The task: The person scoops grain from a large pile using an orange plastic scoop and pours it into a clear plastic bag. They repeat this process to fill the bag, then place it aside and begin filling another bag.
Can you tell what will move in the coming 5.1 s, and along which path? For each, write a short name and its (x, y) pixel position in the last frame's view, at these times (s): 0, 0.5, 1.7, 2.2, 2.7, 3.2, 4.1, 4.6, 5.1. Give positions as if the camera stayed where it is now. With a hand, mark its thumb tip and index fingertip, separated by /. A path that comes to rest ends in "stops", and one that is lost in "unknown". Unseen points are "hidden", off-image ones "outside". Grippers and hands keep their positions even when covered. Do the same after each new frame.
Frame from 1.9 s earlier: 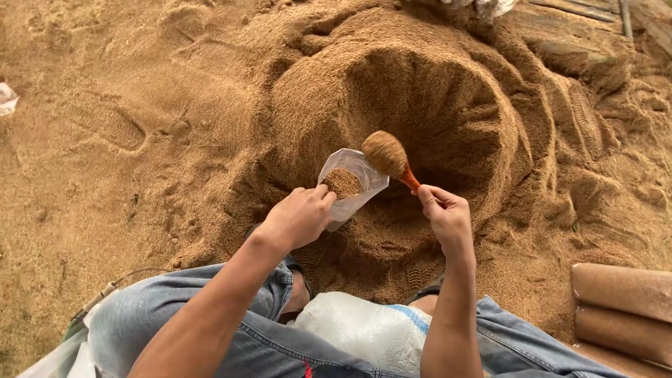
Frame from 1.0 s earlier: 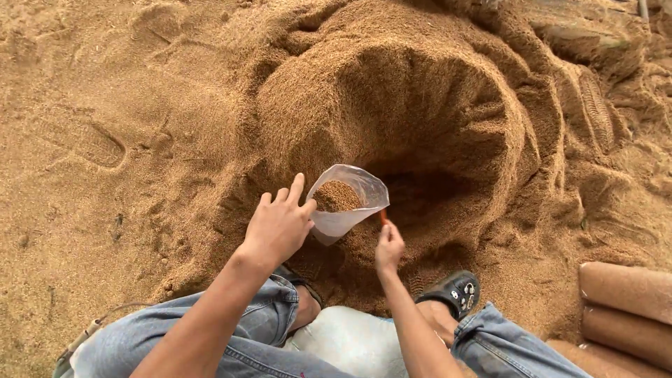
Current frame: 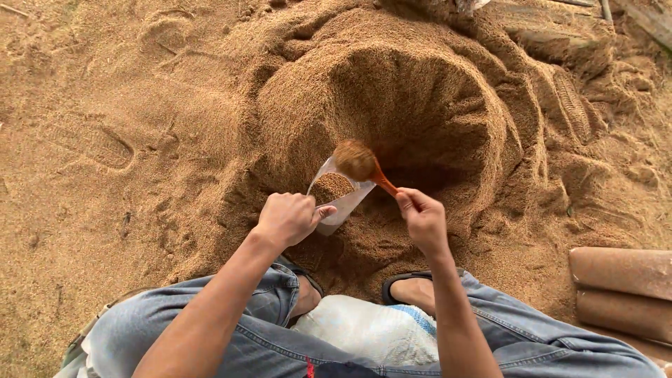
orange plastic scoop: (370, 170) (421, 201) (366, 211) (413, 165) (398, 163) (430, 178) (376, 186) (374, 212) (387, 169)
clear plastic bag of grain: (338, 193) (335, 195) (342, 206) (357, 205) (348, 207) (343, 203) stops
left hand: (330, 208)/(304, 214) (321, 223)/(300, 204) (323, 221)/(325, 199) (333, 226)/(343, 183) (320, 219)/(323, 182) (322, 214)/(320, 179) (336, 202)/(329, 178) (336, 194)/(324, 172) (314, 198)/(322, 172)
right hand: (399, 194)/(391, 195) (427, 224)/(426, 217) (380, 220)/(375, 222) (433, 192)/(430, 202) (425, 195)/(420, 201) (420, 203)/(425, 195) (388, 209)/(385, 203) (382, 212)/(373, 220) (419, 184)/(410, 195)

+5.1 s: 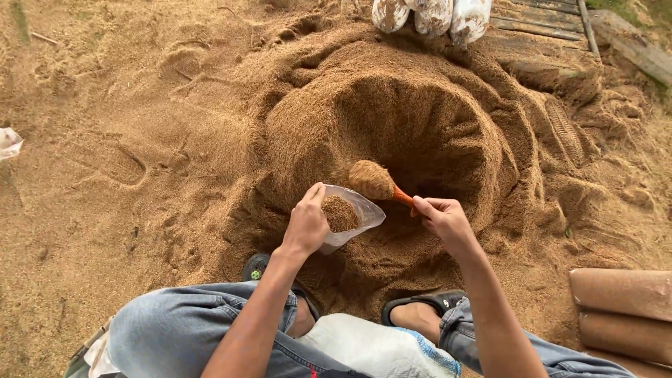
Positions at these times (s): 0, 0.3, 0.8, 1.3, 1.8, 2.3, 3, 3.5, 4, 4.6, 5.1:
orange plastic scoop: (385, 187) (383, 160) (404, 116) (382, 120) (359, 155) (427, 203) (386, 244) (398, 197) (426, 199) (396, 217) (385, 193)
left hand: (316, 213)/(324, 189) (315, 213)/(323, 190) (329, 209)/(329, 191) (333, 212)/(338, 197) (330, 214)/(336, 196) (330, 214)/(334, 191) (346, 213)/(341, 213) (336, 207)/(333, 211) (337, 208)/(331, 214) (329, 207)/(322, 214) (325, 207)/(319, 213)
right hand: (415, 201)/(408, 211) (408, 190)/(402, 177) (406, 146)/(410, 132) (397, 138)/(397, 133) (362, 181)/(363, 164) (430, 230)/(431, 223) (396, 261)/(391, 259) (420, 214)/(411, 230) (433, 227)/(425, 226) (411, 234)/(405, 240) (411, 211)/(410, 210)

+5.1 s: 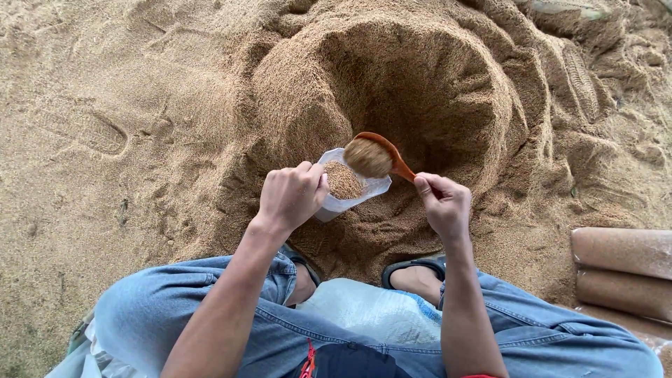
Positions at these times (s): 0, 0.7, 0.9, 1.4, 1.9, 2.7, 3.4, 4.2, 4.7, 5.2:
orange plastic scoop: (386, 159) (400, 185) (396, 199) (411, 161) (419, 128) (395, 197) (408, 149) (394, 183) (377, 209) (403, 149)
right hand: (415, 178)/(414, 177) (412, 211)/(408, 204) (403, 219)/(401, 216) (434, 178)/(426, 191) (441, 172)/(436, 160) (404, 218)/(402, 215) (438, 172)/(425, 181) (398, 219)/(397, 202) (388, 218)/(383, 216) (439, 169)/(425, 180)

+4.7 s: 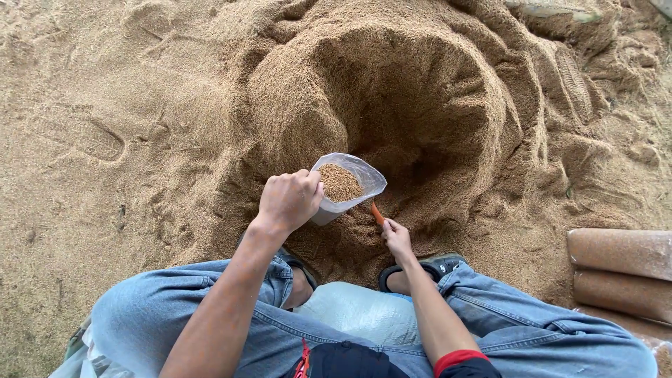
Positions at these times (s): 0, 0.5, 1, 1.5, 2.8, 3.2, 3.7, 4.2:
orange plastic scoop: (375, 211) (398, 151) (427, 121) (392, 179) (389, 146) (395, 128) (379, 196) (371, 204)
left hand: (318, 185)/(312, 188) (316, 185)/(311, 187) (316, 183)/(311, 187) (317, 185)/(311, 188) (327, 191)/(319, 167) (331, 194)/(318, 167) (331, 195)/(321, 194) (318, 194)/(318, 192)
right hand: (385, 221)/(380, 219) (434, 171)/(421, 182) (454, 167)/(450, 162) (392, 206)/(393, 197) (431, 169)/(415, 178) (429, 170)/(421, 162) (385, 217)/(382, 208) (381, 221)/(379, 219)

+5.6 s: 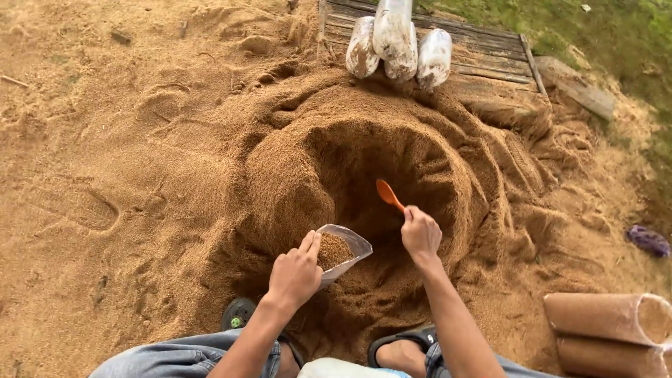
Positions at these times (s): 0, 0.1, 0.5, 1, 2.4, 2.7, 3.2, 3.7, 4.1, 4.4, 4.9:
orange plastic scoop: (388, 194) (392, 172) (394, 149) (377, 193) (382, 261) (382, 256) (358, 235) (377, 275) (390, 236) (372, 236) (404, 264)
clear plastic bag of grain: (339, 253) (342, 254) (347, 253) (347, 255) (326, 263) (325, 262) (332, 259) stops
left hand: (312, 268)/(318, 238) (317, 269)/(321, 237) (328, 272)/(327, 238) (331, 275)/(332, 239) (297, 279)/(297, 257) (300, 271)/(296, 252) (308, 263)/(308, 241) (303, 268)/(305, 257) (305, 262)/(310, 238) stops
right hand: (407, 211)/(404, 214) (409, 194)/(408, 192) (398, 175)/(395, 149) (381, 214)/(377, 196) (386, 291)/(386, 283) (396, 278)/(393, 278) (389, 263)/(389, 258) (380, 299)/(377, 295) (407, 262)/(399, 271) (401, 259)/(393, 270) (413, 286)/(409, 284)

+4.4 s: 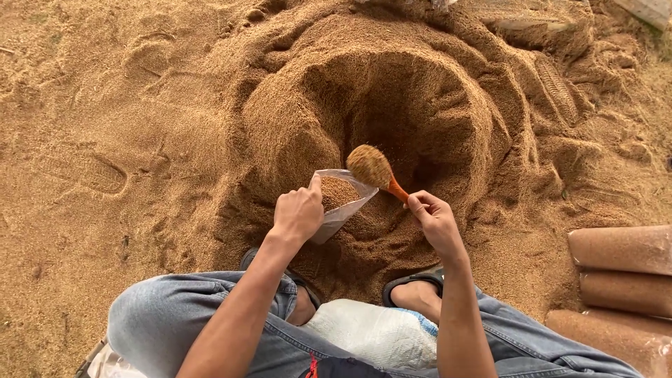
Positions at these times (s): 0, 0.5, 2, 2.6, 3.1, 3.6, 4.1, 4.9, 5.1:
orange plastic scoop: (379, 174) (417, 204) (402, 163) (356, 159) (370, 153) (416, 169) (380, 225) (411, 162) (418, 200)
left hand: (308, 203)/(314, 180) (312, 206)/(315, 180) (322, 219)/(320, 187) (302, 196)/(301, 216) (299, 196)/(299, 213) (301, 198)/(294, 210) (313, 185)/(299, 205) (323, 188)/(305, 202) (334, 194)/(318, 201)
right hand: (411, 197)/(402, 209) (427, 227)/(423, 224) (403, 202)/(398, 198) (364, 194)/(367, 201) (379, 199)/(374, 211) (416, 201)/(411, 193) (389, 237)/(385, 246) (427, 195)/(426, 197) (424, 226)/(419, 227)

